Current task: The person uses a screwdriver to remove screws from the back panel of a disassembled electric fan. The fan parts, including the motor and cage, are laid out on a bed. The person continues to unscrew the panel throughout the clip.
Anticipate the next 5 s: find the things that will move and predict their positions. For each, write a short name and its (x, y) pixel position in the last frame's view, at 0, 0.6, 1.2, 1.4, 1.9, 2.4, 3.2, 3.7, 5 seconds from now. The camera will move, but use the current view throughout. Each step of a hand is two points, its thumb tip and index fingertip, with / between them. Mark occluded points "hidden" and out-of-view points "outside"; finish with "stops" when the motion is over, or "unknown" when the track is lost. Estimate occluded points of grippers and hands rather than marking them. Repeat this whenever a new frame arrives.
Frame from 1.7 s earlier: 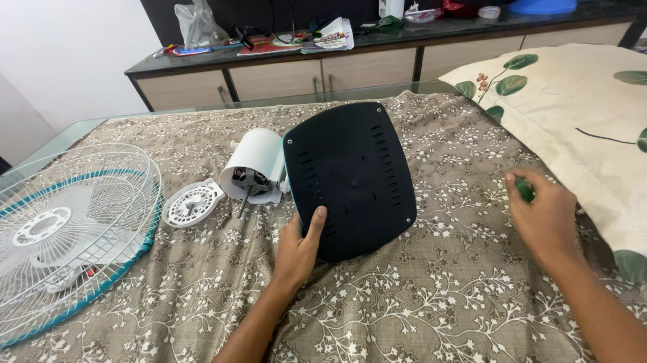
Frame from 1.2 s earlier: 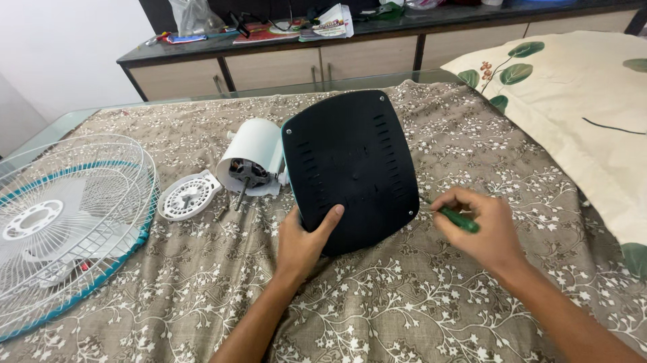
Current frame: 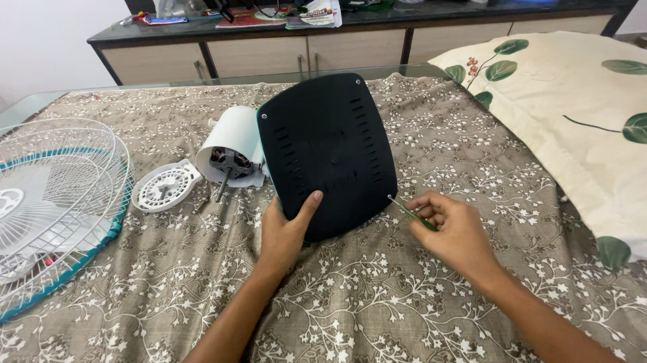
green-handled screwdriver: (418, 217) (417, 214) (418, 212) (419, 209) (407, 204) (417, 206) stops
left hand: (318, 194)/(308, 190) (318, 193)/(308, 191) (320, 193)/(312, 184) (321, 192)/(312, 188) (321, 194)/(314, 190) (322, 195)/(314, 186) (327, 203)/(315, 182) stops
right hand: (416, 225)/(410, 209) (410, 220)/(407, 209) (410, 214)/(405, 200) (413, 214)/(405, 199) (428, 213)/(403, 202) (411, 210)/(413, 196) (412, 211)/(412, 204) (408, 211)/(405, 200) (420, 213)/(409, 199)

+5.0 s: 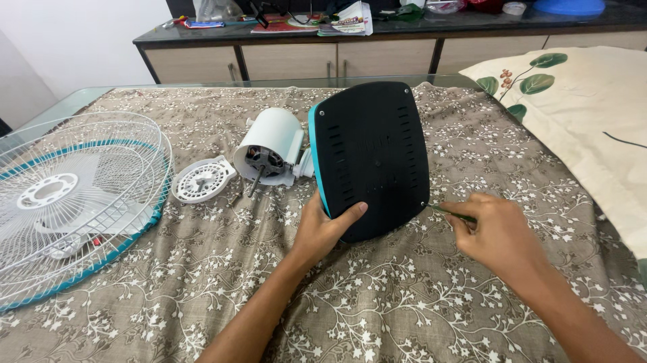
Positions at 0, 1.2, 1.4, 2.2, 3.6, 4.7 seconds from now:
right hand: (453, 221)/(442, 207) (449, 219)/(449, 208) (449, 220)/(448, 209) (455, 215)/(460, 216) stops

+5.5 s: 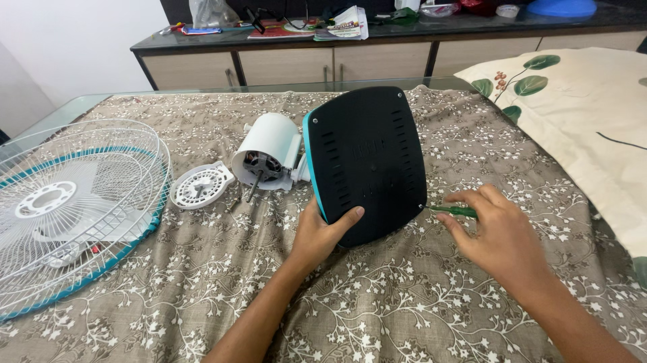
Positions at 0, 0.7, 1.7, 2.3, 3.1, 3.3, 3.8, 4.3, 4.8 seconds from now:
right hand: (434, 221)/(445, 201) (451, 219)/(458, 215) (453, 212)/(459, 221) (450, 219)/(451, 213) (450, 213)/(460, 225) (453, 213)/(457, 220) (449, 218)/(451, 210) (449, 209)/(461, 212) (454, 215)/(458, 213)

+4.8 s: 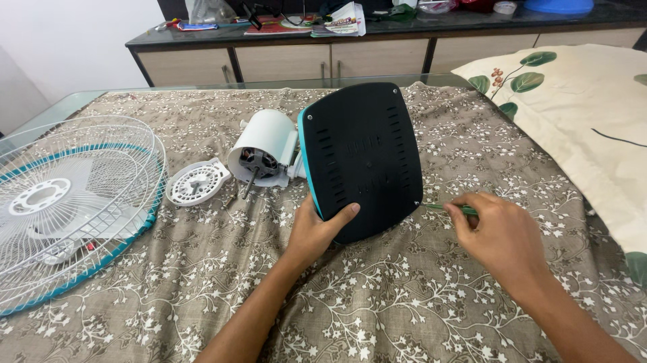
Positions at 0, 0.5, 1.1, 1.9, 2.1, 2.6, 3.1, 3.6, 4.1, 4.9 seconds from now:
right hand: (450, 211)/(454, 209) (449, 217)/(448, 210) (441, 225)/(445, 222) (443, 221)/(442, 216) (443, 221)/(440, 218) (445, 221)/(437, 214) (448, 218)/(452, 220) (445, 219)/(438, 213) (439, 209)/(439, 205) (441, 217)/(438, 211)

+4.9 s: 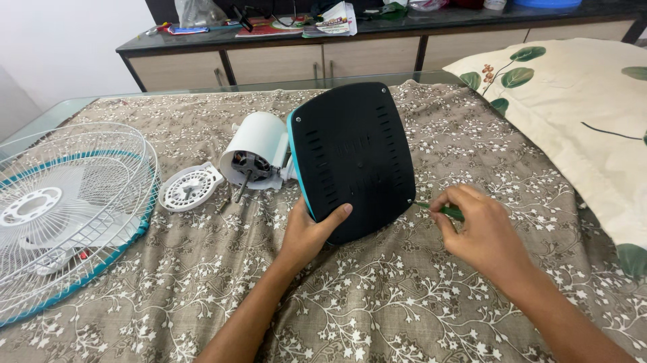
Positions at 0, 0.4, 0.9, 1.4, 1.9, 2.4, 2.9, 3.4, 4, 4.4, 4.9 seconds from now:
right hand: (433, 215)/(430, 209) (434, 213)/(437, 213) (437, 216)/(432, 210) (436, 212)/(447, 218) (436, 217)/(432, 209) (441, 207)/(453, 220) (433, 215)/(435, 208) (419, 218)/(433, 195) (433, 216)/(435, 211) (441, 215)/(431, 215) (430, 211)/(434, 207)

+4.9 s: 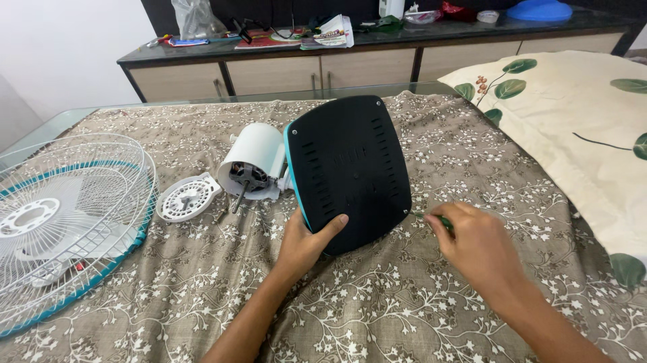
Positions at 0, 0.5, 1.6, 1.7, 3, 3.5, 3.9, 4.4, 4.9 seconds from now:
right hand: (425, 222)/(430, 217) (430, 223)/(424, 221) (427, 230)/(425, 211) (423, 221)/(438, 199) (441, 216)/(449, 225) (433, 224)/(427, 219) (432, 216)/(443, 217) (429, 227)/(425, 222) (456, 235)/(440, 243)

